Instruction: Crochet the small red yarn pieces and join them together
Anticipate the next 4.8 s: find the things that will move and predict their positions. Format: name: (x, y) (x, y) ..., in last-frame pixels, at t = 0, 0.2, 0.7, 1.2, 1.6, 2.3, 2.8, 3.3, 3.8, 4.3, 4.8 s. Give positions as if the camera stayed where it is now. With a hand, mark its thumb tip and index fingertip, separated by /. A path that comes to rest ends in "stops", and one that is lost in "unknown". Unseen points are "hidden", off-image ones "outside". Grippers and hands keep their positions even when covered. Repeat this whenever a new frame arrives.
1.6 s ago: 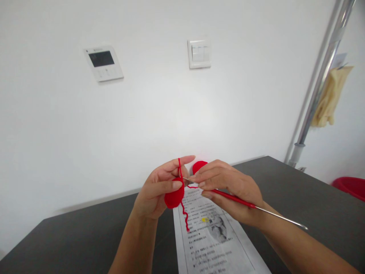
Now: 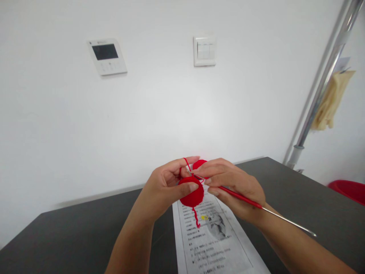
red-handled crochet hook: (244, 199) (246, 186) (246, 175) (256, 180) (250, 193) (245, 188) (251, 195) (248, 199) (236, 191) (222, 197) (230, 182)
small round red crocheted piece: (191, 192) (189, 188) (190, 190) (192, 190) (190, 185) (189, 184) (190, 182) (199, 182) (196, 180) (195, 174) (193, 174)
left hand: (203, 186)/(200, 159) (200, 180)/(200, 162) (194, 177)/(197, 175) (191, 179)/(196, 177) (188, 176)/(197, 182) (187, 174)/(195, 183) (192, 175)/(200, 180) (198, 179)/(212, 179) (191, 169)/(189, 154) (197, 164)/(190, 150) (190, 167)/(195, 160)
right hand: (207, 190)/(203, 191) (211, 184)/(209, 182) (218, 179)/(216, 176) (217, 182)/(217, 186) (210, 186)/(208, 190) (206, 184)/(204, 189) (209, 188)/(208, 190) (210, 187)/(209, 187) (208, 185)/(201, 180) (202, 179)/(199, 175) (206, 175)/(201, 179)

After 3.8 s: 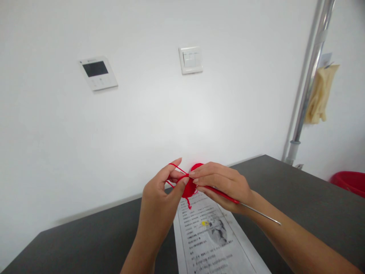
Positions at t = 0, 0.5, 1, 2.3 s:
red-handled crochet hook: (226, 196) (215, 203) (222, 187) (224, 191)
left hand: (184, 176)/(181, 161) (189, 171)/(183, 156) (185, 174)/(189, 167) (194, 186)/(191, 183)
right hand: (199, 192)/(192, 188) (195, 186)/(191, 183) (199, 182)/(194, 186) (198, 189)/(188, 186)

